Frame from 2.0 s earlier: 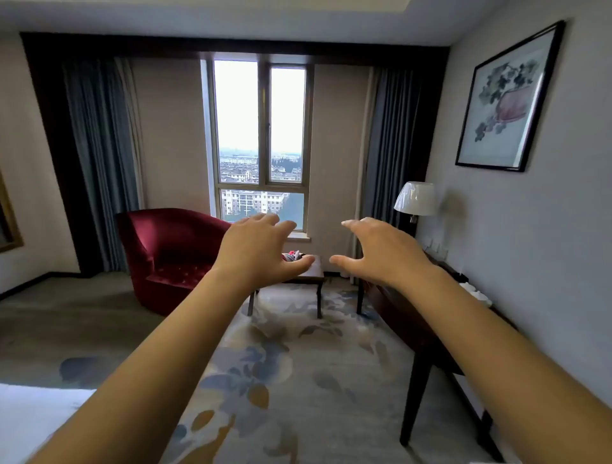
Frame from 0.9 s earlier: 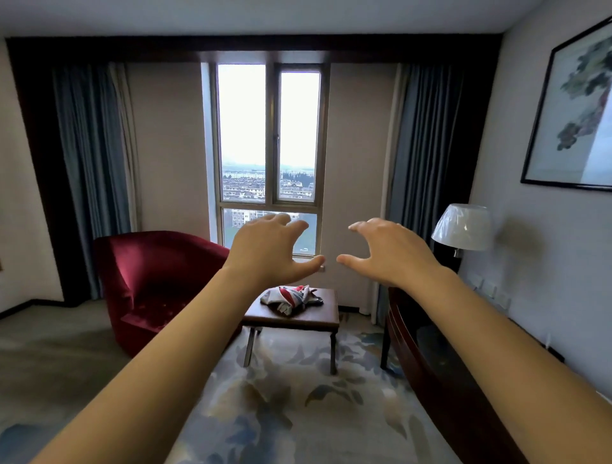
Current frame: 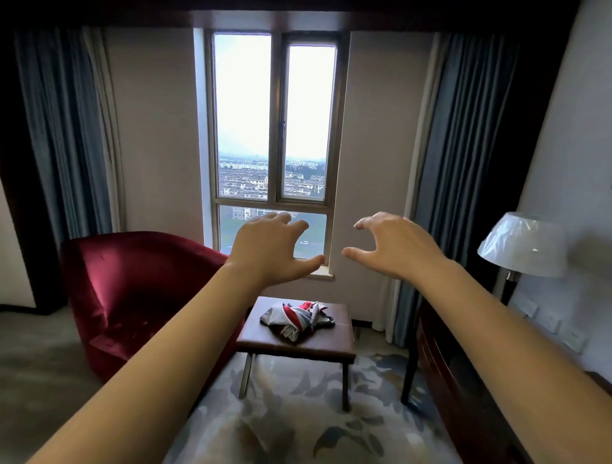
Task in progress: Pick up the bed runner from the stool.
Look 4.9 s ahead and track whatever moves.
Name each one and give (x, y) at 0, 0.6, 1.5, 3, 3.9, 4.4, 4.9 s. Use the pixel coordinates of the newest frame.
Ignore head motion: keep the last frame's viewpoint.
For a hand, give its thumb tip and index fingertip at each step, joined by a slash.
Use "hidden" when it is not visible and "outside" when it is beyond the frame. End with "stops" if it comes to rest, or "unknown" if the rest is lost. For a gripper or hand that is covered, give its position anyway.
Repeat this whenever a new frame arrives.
left hand: (323, 255)/(305, 224) (328, 210)/(317, 192) (311, 190)/(305, 180) (306, 226)/(302, 222) (302, 296)/(295, 295) (303, 321)/(296, 309) (301, 321)/(296, 310)
right hand: (340, 248)/(354, 224) (335, 211)/(342, 197) (322, 190)/(328, 181) (312, 229)/(314, 223) (310, 301)/(307, 293) (310, 317)/(299, 308) (306, 315)/(297, 312)

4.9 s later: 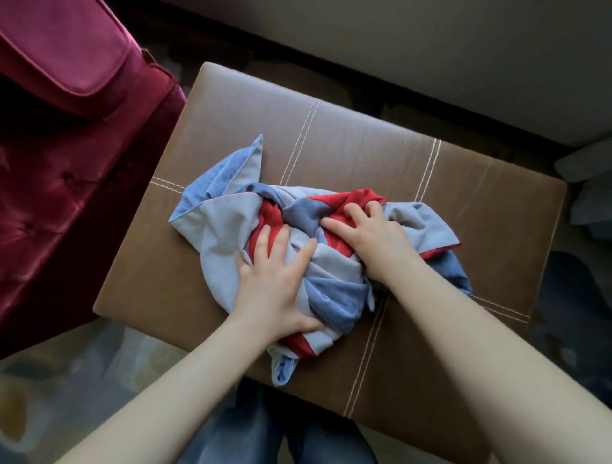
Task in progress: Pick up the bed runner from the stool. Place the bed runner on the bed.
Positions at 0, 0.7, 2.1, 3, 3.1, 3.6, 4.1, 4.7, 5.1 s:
left hand: (319, 323)/(313, 238) (272, 285)/(275, 258) unknown
right hand: (359, 245)/(327, 216) (358, 251)/(348, 239) unknown

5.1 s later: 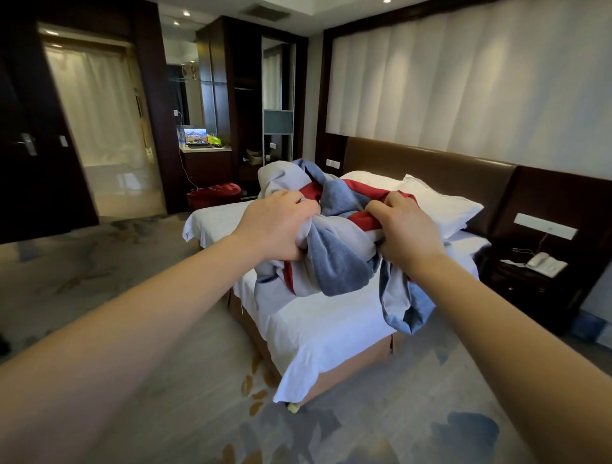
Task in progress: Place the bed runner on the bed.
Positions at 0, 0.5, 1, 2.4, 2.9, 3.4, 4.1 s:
red, blue and grey striped bed runner: (337, 234) (283, 210) (256, 182) (224, 159) (234, 150) (235, 148) (241, 147)
left hand: (304, 245)/(310, 215) (255, 218)/(259, 195) (235, 189)/(238, 170) (208, 163)/(212, 152) (220, 153)/(224, 144) (224, 150)/(228, 143) (232, 149)/(235, 142)
right hand: (379, 236)/(369, 210) (310, 212)/(304, 190) (281, 182)/(275, 166) (237, 161)/(235, 149) (245, 153)/(243, 141) (246, 152)/(245, 142) (249, 151)/(250, 142)

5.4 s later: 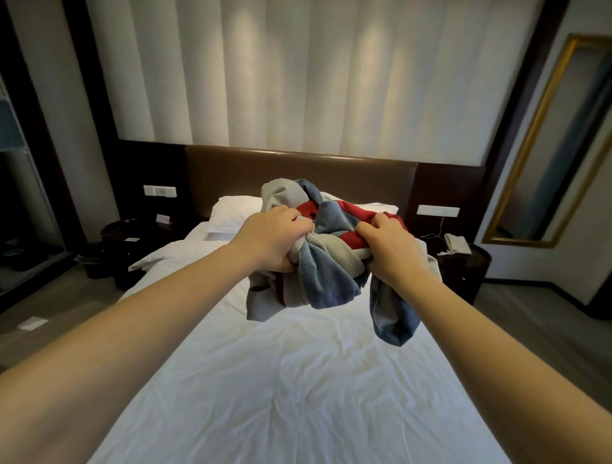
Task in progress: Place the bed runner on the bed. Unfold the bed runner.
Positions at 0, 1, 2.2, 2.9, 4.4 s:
red, blue and grey striped bed runner: (331, 249) (293, 330) (283, 430) (286, 455) (288, 455)
left hand: (305, 262)/(308, 233) (267, 339)/(273, 320) (257, 436)/(266, 419) (260, 460)/(271, 446) outside
right hand: (360, 257)/(355, 228) (322, 341)/(317, 321) (305, 440)/(302, 419) outside/(304, 452) outside

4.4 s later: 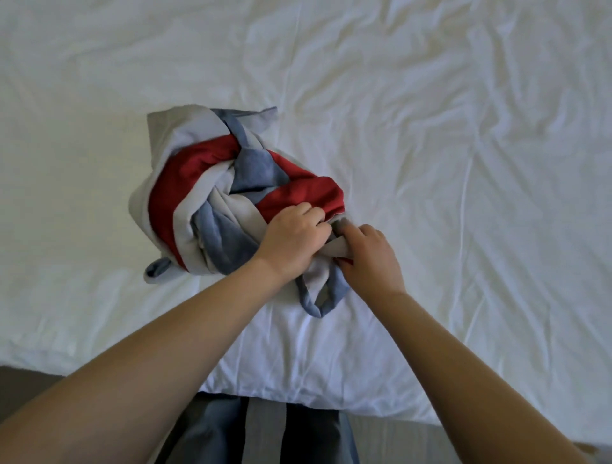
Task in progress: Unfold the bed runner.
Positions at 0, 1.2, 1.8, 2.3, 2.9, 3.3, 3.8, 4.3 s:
red, blue and grey striped bed runner: (244, 201) (309, 196) (273, 190) (235, 189) (168, 163) (152, 180) (184, 177) (199, 178)
left hand: (307, 231)/(312, 240) (380, 216)/(384, 199) (260, 161)/(243, 152) (175, 129)/(191, 134) (66, 148)/(70, 155) (100, 190)/(113, 175) (98, 224)/(102, 224) (107, 215)/(125, 203)
right hand: (343, 256)/(338, 231) (472, 224)/(456, 198) (278, 173)/(250, 128) (220, 134)/(204, 124) (80, 128)/(68, 124) (101, 143)/(117, 143) (163, 206)/(165, 198) (194, 214)/(182, 197)

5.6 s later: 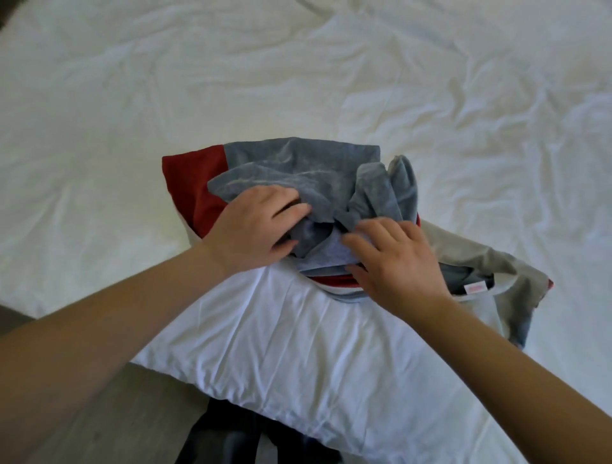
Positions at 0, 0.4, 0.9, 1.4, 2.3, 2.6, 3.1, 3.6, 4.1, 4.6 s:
red, blue and grey striped bed runner: (330, 220) (329, 226) (323, 226) (314, 233) (226, 205) (259, 212) (278, 220) (284, 195) (267, 152) (233, 128)
left hand: (289, 235)/(297, 207) (251, 233)/(255, 233) (292, 199)/(304, 186) (309, 190)/(306, 195) (142, 123)/(146, 115) (238, 155)/(252, 135) (263, 178)/(274, 181) (228, 122)/(236, 127) (191, 70)/(199, 72) (169, 45)/(179, 50)
right hand: (356, 259)/(352, 240) (325, 291)/(326, 282) (358, 215)/(355, 198) (320, 207)/(325, 190) (166, 121)/(176, 113) (254, 165)/(266, 172) (287, 191)/(287, 192) (284, 190)/(291, 182) (276, 87)/(275, 89) (259, 60)/(255, 63)

